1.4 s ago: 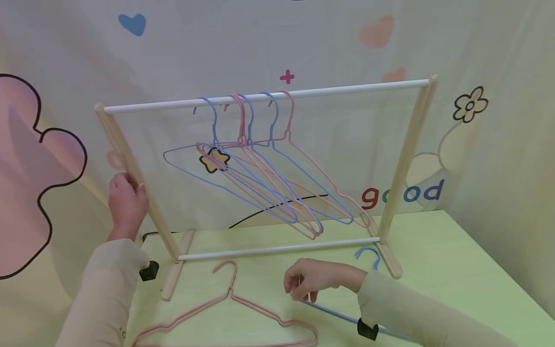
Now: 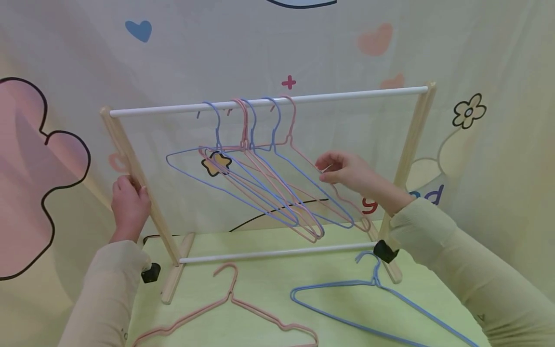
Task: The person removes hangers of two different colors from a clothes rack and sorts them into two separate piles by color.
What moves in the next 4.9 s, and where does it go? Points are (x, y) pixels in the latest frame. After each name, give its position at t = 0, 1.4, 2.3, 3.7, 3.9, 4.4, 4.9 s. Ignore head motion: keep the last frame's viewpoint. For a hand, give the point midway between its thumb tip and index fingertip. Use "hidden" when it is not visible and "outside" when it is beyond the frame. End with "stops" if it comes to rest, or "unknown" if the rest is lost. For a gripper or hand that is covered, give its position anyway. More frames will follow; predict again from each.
pink wire hanger: (301, 173) (328, 162) (351, 208) (285, 280) (269, 286) (235, 311) (223, 321)
right hand: (318, 174) (353, 168) (371, 213) (309, 272) (301, 281) (277, 301) (263, 308)

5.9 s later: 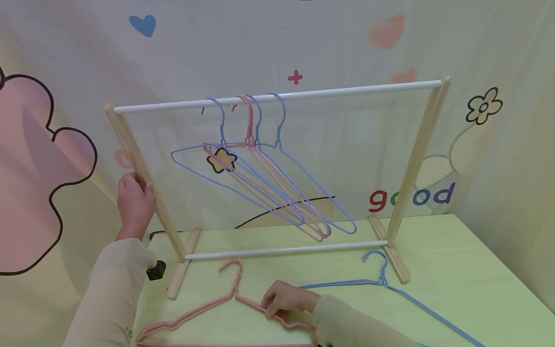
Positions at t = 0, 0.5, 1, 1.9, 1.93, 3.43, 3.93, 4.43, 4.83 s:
blue wire hanger: (289, 176) (289, 176) (289, 176) (289, 176) (289, 176) (289, 175) (296, 163) (331, 160) (356, 171)
right hand: (269, 303) (270, 300) (283, 287) (332, 248) (334, 247) (319, 181) (328, 173) (366, 171) (396, 182)

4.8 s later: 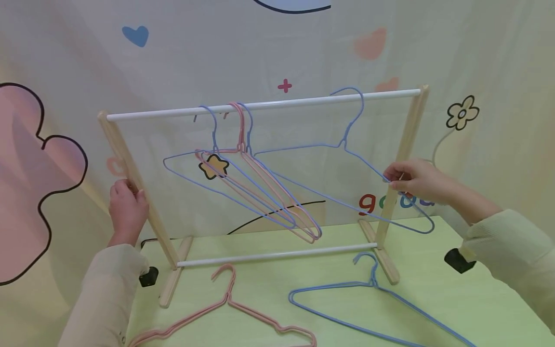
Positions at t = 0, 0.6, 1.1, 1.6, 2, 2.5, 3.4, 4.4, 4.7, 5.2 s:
blue wire hanger: (343, 174) (369, 203) (373, 230) (367, 254) (369, 277) (375, 294) (375, 306) stops
right hand: (382, 184) (408, 210) (408, 233) (406, 253) (408, 271) (413, 287) (417, 303) (415, 303) (412, 297) (391, 269)

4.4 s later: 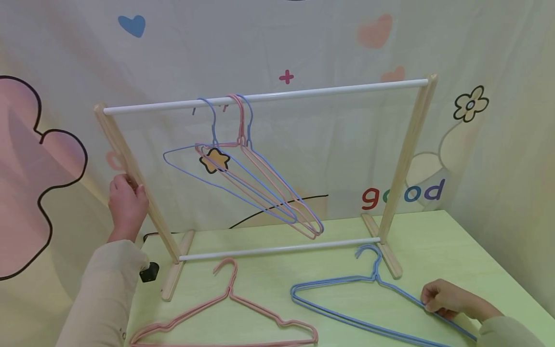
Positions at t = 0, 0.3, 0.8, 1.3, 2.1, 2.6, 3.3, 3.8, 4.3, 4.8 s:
blue wire hanger: (263, 177) (263, 177) (263, 177) (263, 177) (263, 177) (263, 178) (268, 161) (294, 147) (328, 157) (351, 187)
right hand: (419, 299) (416, 293) (395, 265) (354, 220) (302, 177) (283, 177) (294, 171) (324, 161) (359, 169) (386, 195)

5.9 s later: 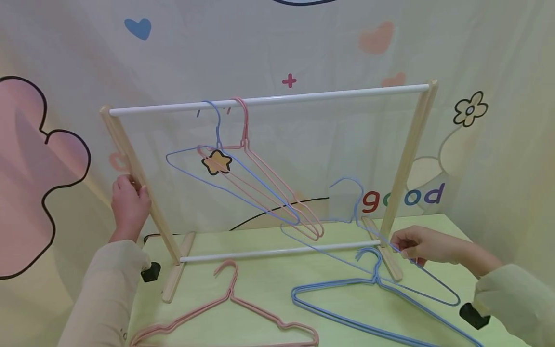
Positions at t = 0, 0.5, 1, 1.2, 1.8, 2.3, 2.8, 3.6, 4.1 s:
blue wire hanger: (362, 250) (362, 272) (365, 291) (366, 295) (380, 297) (379, 298) (378, 302) stops
right hand: (393, 250) (395, 273) (402, 289) (407, 294) (421, 295) (417, 292) (411, 295) (404, 285) (377, 253)

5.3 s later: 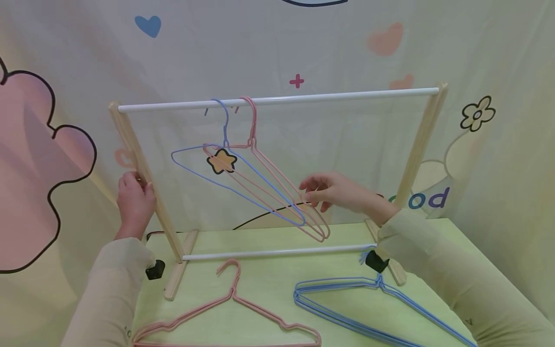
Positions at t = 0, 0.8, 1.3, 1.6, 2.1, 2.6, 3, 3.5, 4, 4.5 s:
pink wire hanger: (264, 177) (269, 169) (292, 157) (316, 162) (335, 187) (329, 226) (320, 243) (302, 261) (283, 276) (256, 294)
right hand: (304, 193) (307, 186) (338, 177) (365, 181) (382, 200) (379, 223) (370, 238) (349, 256) (332, 268) (307, 281)

